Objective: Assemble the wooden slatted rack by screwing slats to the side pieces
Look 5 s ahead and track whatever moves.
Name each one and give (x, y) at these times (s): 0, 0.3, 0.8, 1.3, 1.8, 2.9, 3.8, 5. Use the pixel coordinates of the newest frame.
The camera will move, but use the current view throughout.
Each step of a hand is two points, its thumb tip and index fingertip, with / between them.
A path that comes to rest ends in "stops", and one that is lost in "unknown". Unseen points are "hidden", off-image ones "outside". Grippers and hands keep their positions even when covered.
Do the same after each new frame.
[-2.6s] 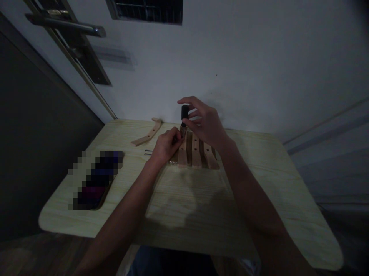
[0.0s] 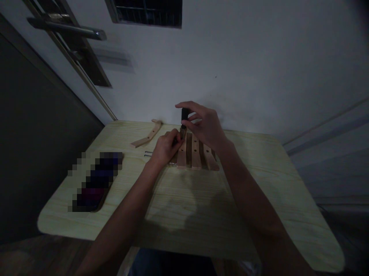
right hand: (180, 121)/(175, 109) (184, 119)/(177, 108) (181, 120)/(178, 108) (181, 121)/(179, 111) (190, 119)/(179, 111) (181, 120)/(176, 111) (183, 122)/(176, 107) (185, 119)/(177, 110)

